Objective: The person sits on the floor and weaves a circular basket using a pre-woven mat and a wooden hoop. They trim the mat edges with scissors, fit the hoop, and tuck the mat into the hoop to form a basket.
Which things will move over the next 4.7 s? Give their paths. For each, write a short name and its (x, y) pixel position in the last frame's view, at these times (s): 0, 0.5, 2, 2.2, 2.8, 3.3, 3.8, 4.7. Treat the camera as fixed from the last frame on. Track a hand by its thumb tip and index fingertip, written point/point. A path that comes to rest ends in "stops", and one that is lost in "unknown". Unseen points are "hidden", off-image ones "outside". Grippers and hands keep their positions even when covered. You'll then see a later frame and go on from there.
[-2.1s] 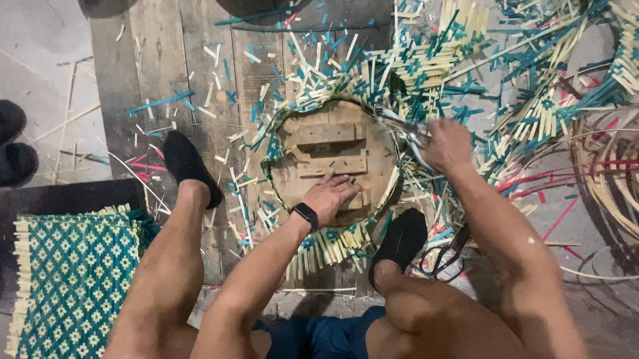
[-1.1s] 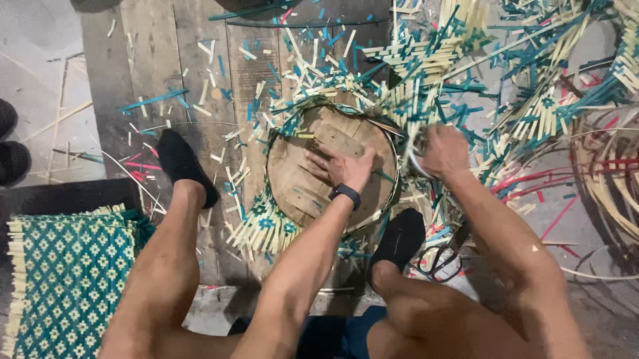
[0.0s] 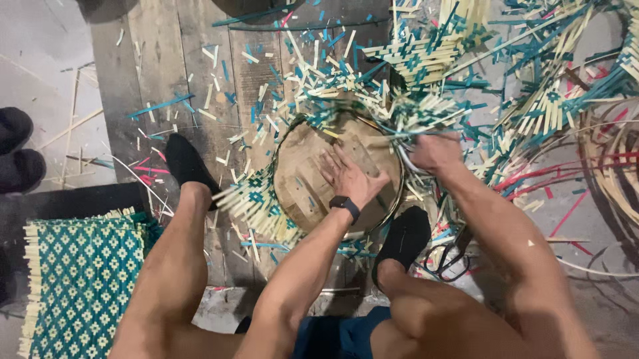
metal scissors with grey handles: (404, 148) (406, 136) (422, 155) (405, 151) hidden hidden hidden (398, 148)
ragged woven mat offcut: (424, 112) (404, 101) (414, 122) (416, 122) (426, 137) (421, 144) (421, 138) (417, 126)
left hand: (386, 173)/(332, 142) (381, 197)/(342, 149) (353, 224)/(361, 168) (350, 222)/(359, 169) (342, 218)/(358, 185) (341, 130)/(330, 153) (360, 146)/(304, 153) (375, 174)/(321, 149)
right hand: (411, 146)/(421, 143) (417, 140)/(425, 129) (418, 139)/(427, 136) (399, 133)/(402, 129) (414, 135)/(418, 124) (410, 137)/(415, 126) (421, 136)/(427, 128) (400, 130)/(402, 117)

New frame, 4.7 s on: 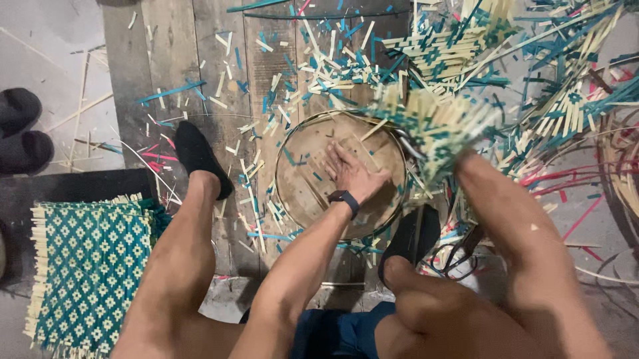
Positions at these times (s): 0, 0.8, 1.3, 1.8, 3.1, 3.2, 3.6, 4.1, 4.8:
metal scissors with grey handles: (411, 146) hidden hidden hidden (474, 127) stops
round wooden mold: (341, 176) (340, 173) (338, 172) (342, 173) (352, 181) (353, 182) (356, 180) (344, 175) (353, 143)
round woven teal and cream basket: (341, 176) (339, 173) (338, 172) (342, 173) (352, 181) (351, 183) (355, 181) (344, 175) (353, 143)
ragged woven mat offcut: (437, 125) (417, 123) (416, 123) (464, 56) hidden hidden hidden hidden hidden
left hand: (387, 171)/(332, 143) (387, 198)/(350, 145) (374, 214)/(360, 153) (379, 215)/(365, 154) (367, 122)/(363, 117) (365, 124)/(362, 116) (370, 121)/(362, 114) (288, 150)/(283, 151) (324, 206)/(323, 206)
right hand: (413, 127)/(417, 114) (418, 132)/(422, 114) (417, 139)/(418, 126) (458, 89)/(464, 77) (416, 172)/(425, 164) (404, 175)/(414, 172) (408, 170)/(415, 172) (403, 192)/(412, 182) (413, 175)/(419, 173)

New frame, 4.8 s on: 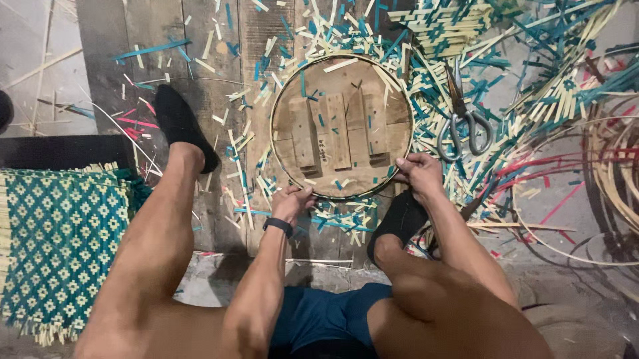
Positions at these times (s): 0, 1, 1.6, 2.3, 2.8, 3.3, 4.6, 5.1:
round wooden mold: (341, 126) (368, 122) (395, 185) (402, 186) (404, 176) (380, 125) (347, 102) (347, 102)
round woven teal and cream basket: (341, 126) (346, 104) (263, 90) (290, 106) (273, 22) hidden hidden hidden
square teal woven mat: (58, 247) (58, 247) (58, 247) (58, 247) (58, 247) (58, 247) (46, 257) (53, 250)
left hand: (308, 189)/(308, 190) (323, 163)/(294, 139) (194, 121)/(209, 118) (269, 163)/(274, 169) (288, 100)/(287, 95) (229, 129)/(229, 109) (144, 225)/(122, 224) (154, 206)/(122, 202)
right hand: (400, 161)/(405, 159) (350, 136)/(352, 122) (451, 187)/(428, 166) (468, 196)/(445, 168) (470, 184)/(449, 161) (412, 142)/(400, 126) (379, 174)/(374, 186) (381, 176)/(378, 185)

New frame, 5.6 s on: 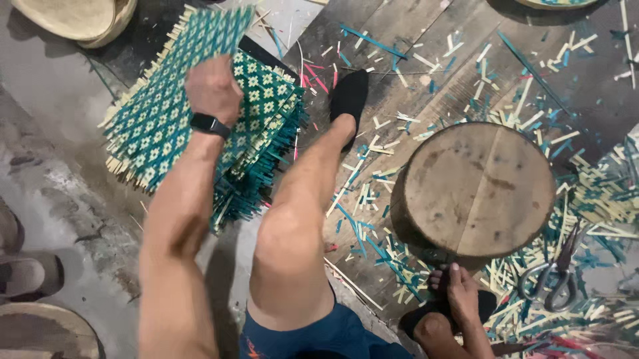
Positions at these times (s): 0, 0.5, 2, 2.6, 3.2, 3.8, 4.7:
square teal woven mat: (180, 100) (484, 133) (494, 175) stops
thin bamboo hoop: outside outside outside outside outside (630, 257) (624, 283)
left hand: (227, 71)/(229, 64) (457, 247)/(475, 234) (449, 250)/(506, 228) (585, 304)/(620, 317) (586, 196)/(604, 179) (518, 132)/(496, 166) (514, 139)/(495, 169)
right hand: (455, 264)/(442, 268) (560, 263)/(539, 254) (553, 265)/(559, 268) outside outside outside outside

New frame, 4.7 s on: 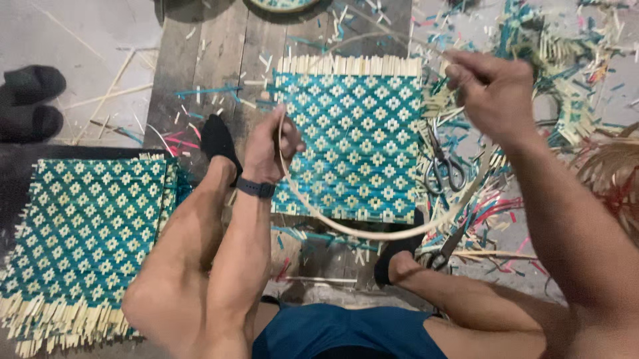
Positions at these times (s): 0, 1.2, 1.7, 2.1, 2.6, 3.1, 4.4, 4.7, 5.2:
thin bamboo hoop: (387, 138) (394, 196) (417, 192) (401, 191) (397, 151) (374, 118) (377, 82) (377, 106) (356, 112)
left hand: (280, 99)/(285, 123) (361, 100)/(378, 137) (393, 122)/(394, 131) (369, 121)/(384, 137) (333, 122)/(340, 114) (272, 106)/(292, 117) (285, 123)/(303, 135) (274, 121)/(283, 145) (269, 127)/(273, 118)
right hand: (447, 67)/(441, 53) (363, 138)/(378, 133) unknown

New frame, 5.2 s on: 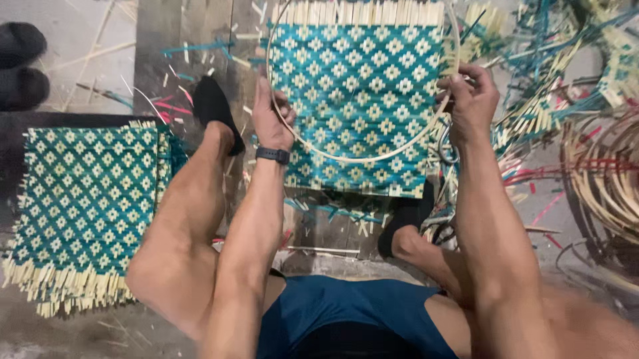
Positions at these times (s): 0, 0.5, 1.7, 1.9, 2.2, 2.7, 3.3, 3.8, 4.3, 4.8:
square teal woven mat: (356, 100) (356, 100) (356, 100) (356, 100) (356, 100) (356, 100) (342, 106) (345, 103) (346, 119) (343, 128)
thin bamboo hoop: (362, 68) (345, 96) (344, 103) (345, 105) (347, 108) (342, 107) (340, 105) (350, 114) (348, 115) (342, 125)
left hand: (262, 84)/(267, 73) (278, 105)/(274, 103) (279, 109)/(275, 107) (281, 110)/(277, 109) (282, 114)/(279, 112) (282, 103)/(274, 91) (334, 43)/(330, 42) (340, 46)/(342, 49) (341, 48)/(330, 56) (339, 54)/(324, 63)
right hand: (453, 76)/(455, 69) (412, 101)/(416, 93) (410, 108)/(414, 103) (412, 109)/(416, 105) (412, 114)/(417, 110) (371, 130)/(386, 103) (307, 166)/(311, 142) (351, 76)/(354, 58) (382, 55)/(378, 52) (403, 54)/(398, 45)

